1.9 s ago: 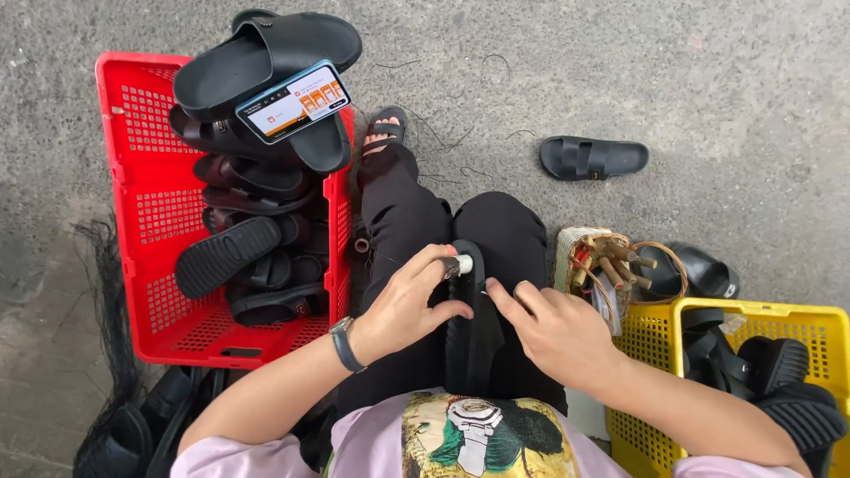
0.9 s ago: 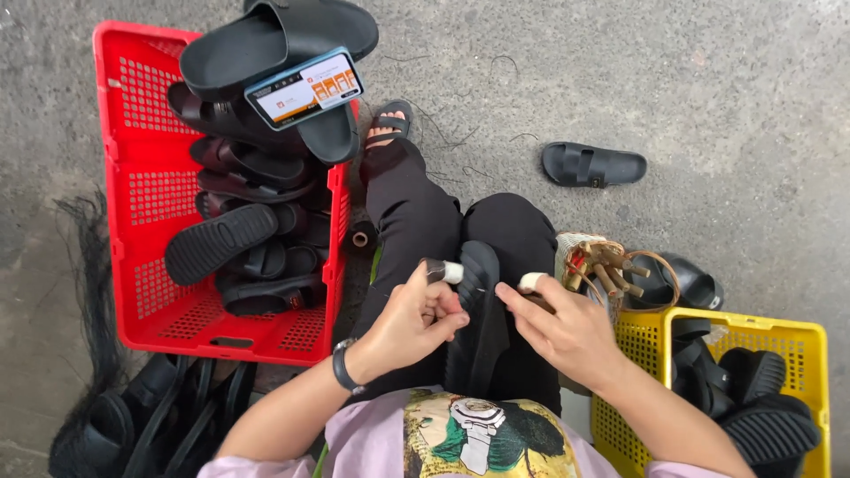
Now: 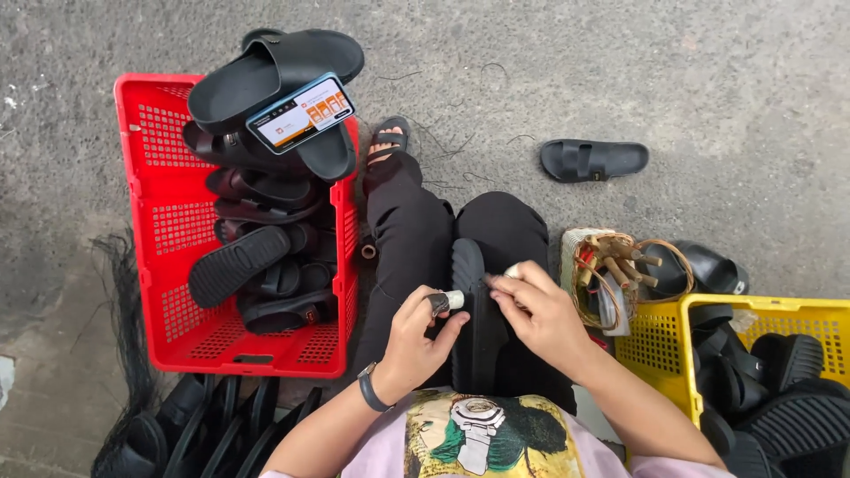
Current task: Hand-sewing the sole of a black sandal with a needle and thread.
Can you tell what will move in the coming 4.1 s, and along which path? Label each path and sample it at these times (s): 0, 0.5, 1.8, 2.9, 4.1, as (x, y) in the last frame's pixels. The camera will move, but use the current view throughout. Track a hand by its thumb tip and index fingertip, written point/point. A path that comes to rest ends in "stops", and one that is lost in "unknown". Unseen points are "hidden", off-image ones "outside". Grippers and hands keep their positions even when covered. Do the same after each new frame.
wooden-handled sewing awl: (502, 283) (521, 289) (509, 307) (549, 318) (524, 302)
black sewing thread: (411, 286) (434, 282) (398, 282) (440, 292) hidden
left hand: (469, 315)/(452, 315) (413, 307)/(404, 310) (481, 311)/(447, 313) (417, 172)/(394, 154) (505, 311)/(482, 276)
right hand: (495, 295)/(490, 281) (496, 288)/(489, 282) (519, 293)/(510, 295) (524, 318)/(526, 294) (527, 294)/(517, 288)

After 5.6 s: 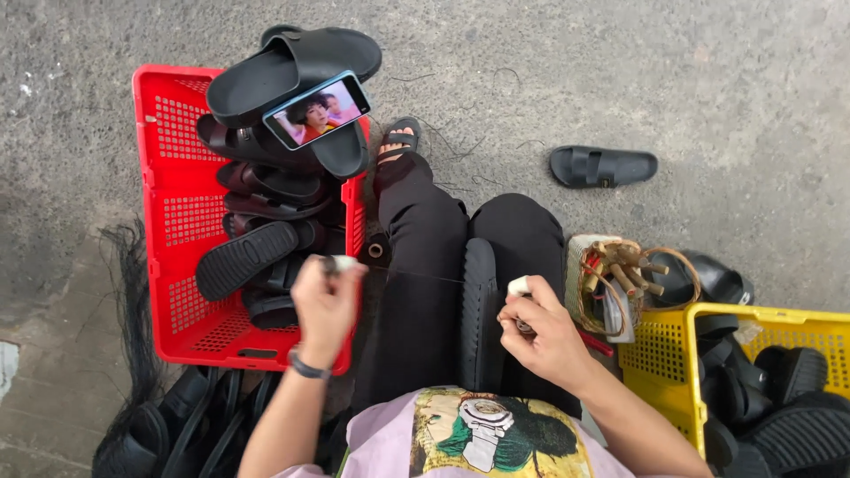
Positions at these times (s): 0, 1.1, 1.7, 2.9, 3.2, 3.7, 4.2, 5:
wooden-handled sewing awl: (523, 325) (521, 305) (617, 286) hidden hidden hidden hidden hidden
red thread snips: (598, 345) hidden hidden (632, 296) (535, 296) (516, 284) (507, 283) (470, 286)
black sewing thread: (432, 278) hidden (440, 270) (510, 288) hidden hidden hidden hidden
left hand: (372, 264)/(354, 279) (485, 309)/(452, 289) (433, 267)/(414, 260) (468, 296)/(481, 267) (519, 290)/(500, 280) (491, 281)/(469, 292) (492, 275)/(475, 277) (456, 288)/(431, 306)
right hand: (502, 320)/(498, 321) (502, 310)/(504, 320) (589, 280)/(586, 285) (635, 315)/(624, 289) (534, 314)/(536, 280) (500, 294)/(504, 266) (498, 294)/(499, 275) (496, 273)/(491, 262)

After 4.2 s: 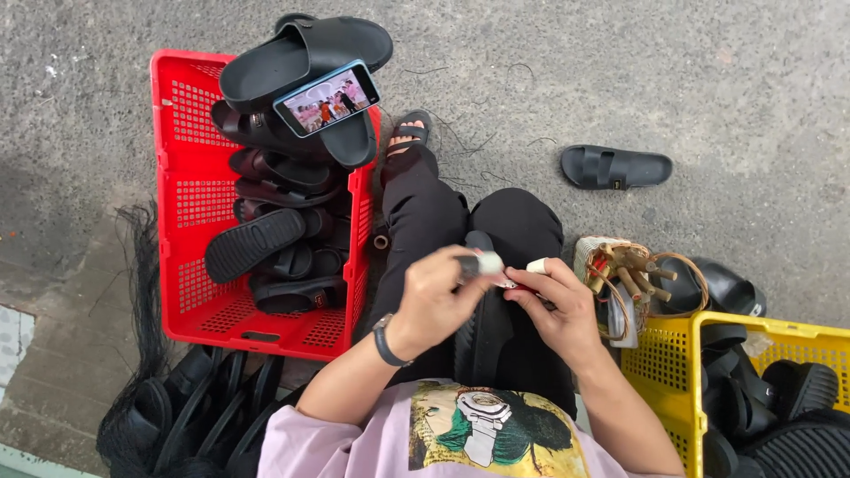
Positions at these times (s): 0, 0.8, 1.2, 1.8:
black slide sandal with ridged sole: (481, 316) (481, 316) (481, 316) (619, 288)
red thread snips: (513, 281) (486, 279) (516, 265) hidden
left hand: (497, 271)/(479, 272) (460, 283)/(435, 301) (427, 288)/(420, 274) (515, 376)/(488, 301)
right hand: (503, 292)/(505, 273) (501, 271)/(497, 259) (495, 291)/(515, 257) (711, 302)/(715, 306)

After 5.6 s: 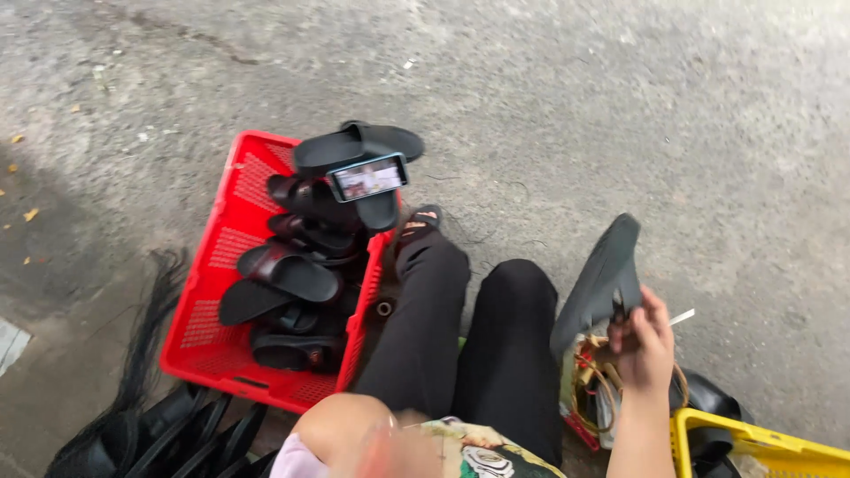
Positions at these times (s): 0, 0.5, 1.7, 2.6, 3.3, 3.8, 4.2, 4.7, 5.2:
black slide sandal with ridged sole: (600, 283) (465, 369) (446, 362) stops
wooden-handled sewing awl: hidden (521, 412) (473, 454) (462, 457) outside (452, 446) (460, 449) (471, 453) (483, 457)
black sewing thread: hidden hidden hidden (359, 428) (355, 459) (435, 441) (480, 431) (393, 432) (508, 426)
left hand: (358, 418)/(386, 404) (440, 452)/(433, 386) (451, 466)/(432, 388) outside/(437, 408) outside (426, 445)/(417, 412) (417, 458)/(413, 433) (294, 415)/(292, 398) outside
right hand: (633, 311)/(636, 291) (493, 399)/(507, 372) (481, 463)/(455, 432) (451, 475)/(446, 434) (480, 453)/(471, 441) (461, 456)/(459, 437) (588, 446)/(590, 452) (782, 432)/(786, 389) outside/(495, 450)

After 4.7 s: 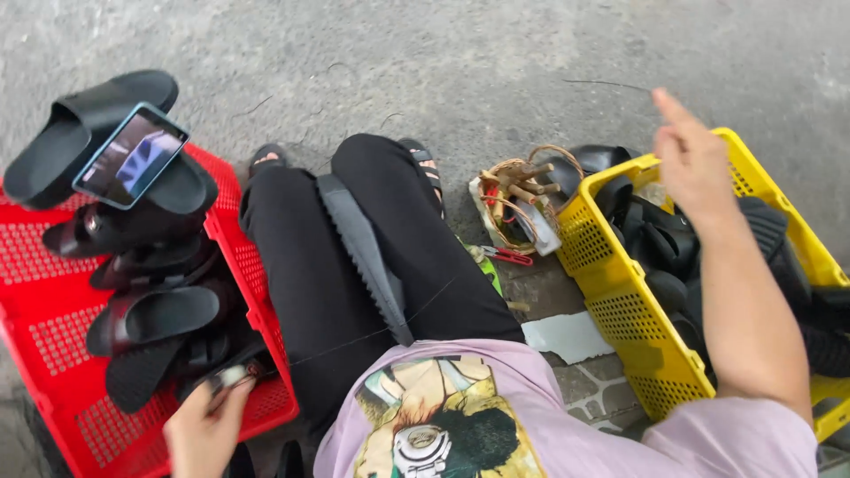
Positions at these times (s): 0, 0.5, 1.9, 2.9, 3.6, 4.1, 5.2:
black slide sandal with ridged sole: (365, 258) (365, 258) (350, 242) (381, 261) (381, 261) (381, 261) (363, 262)
wooden-handled sewing awl: (418, 318) (429, 314) (391, 304) (424, 323) (419, 338) (427, 326) hidden
black sewing thread: (339, 345) (437, 275) hidden (438, 290) (450, 294) (439, 286) (315, 369)
left hand: (244, 390)/(232, 377) outside (382, 324)/(348, 308) (239, 330)/(212, 310) (318, 358)/(276, 357) (407, 372)/(401, 350) (414, 359)/(403, 366)
right hand: (667, 141)/(658, 100) (469, 321)/(434, 302) (425, 300)/(381, 299) (434, 337)/(427, 320) (430, 350)/(426, 334) (433, 335)/(424, 322) (492, 293)/(486, 297)

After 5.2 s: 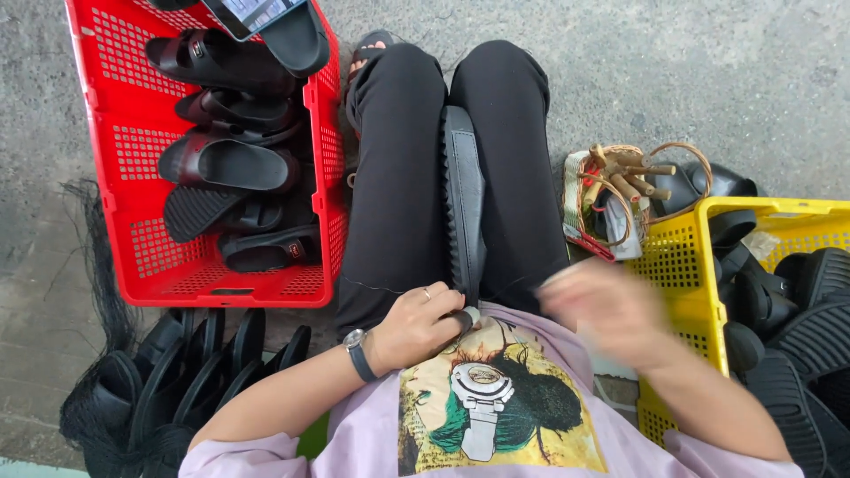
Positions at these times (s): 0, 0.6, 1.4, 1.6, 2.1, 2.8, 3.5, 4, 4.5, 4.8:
black slide sandal with ridged sole: (462, 206) (461, 203) (458, 207) (470, 208) (453, 190) (440, 191) (458, 254) (458, 254) (458, 254) (417, 237)
wooden-handled sewing awl: hidden (542, 318) (530, 315) (526, 314) (518, 313) (469, 283) hidden hidden (507, 332) (534, 308)
black sewing thread: (375, 288) (372, 285) (375, 286) (372, 276) (366, 250) (358, 213) hidden hidden hidden hidden
left hand: (474, 323)/(459, 324) (500, 327)/(482, 326) (477, 308)/(450, 247) (471, 311)/(438, 294) (439, 233)/(448, 258) (459, 297)/(425, 264) (450, 314)/(468, 306) (448, 304)/(438, 279) (474, 321)/(440, 314) (452, 327)/(420, 303)
right hand: (578, 294)/(571, 296) (515, 318)/(502, 309) unknown

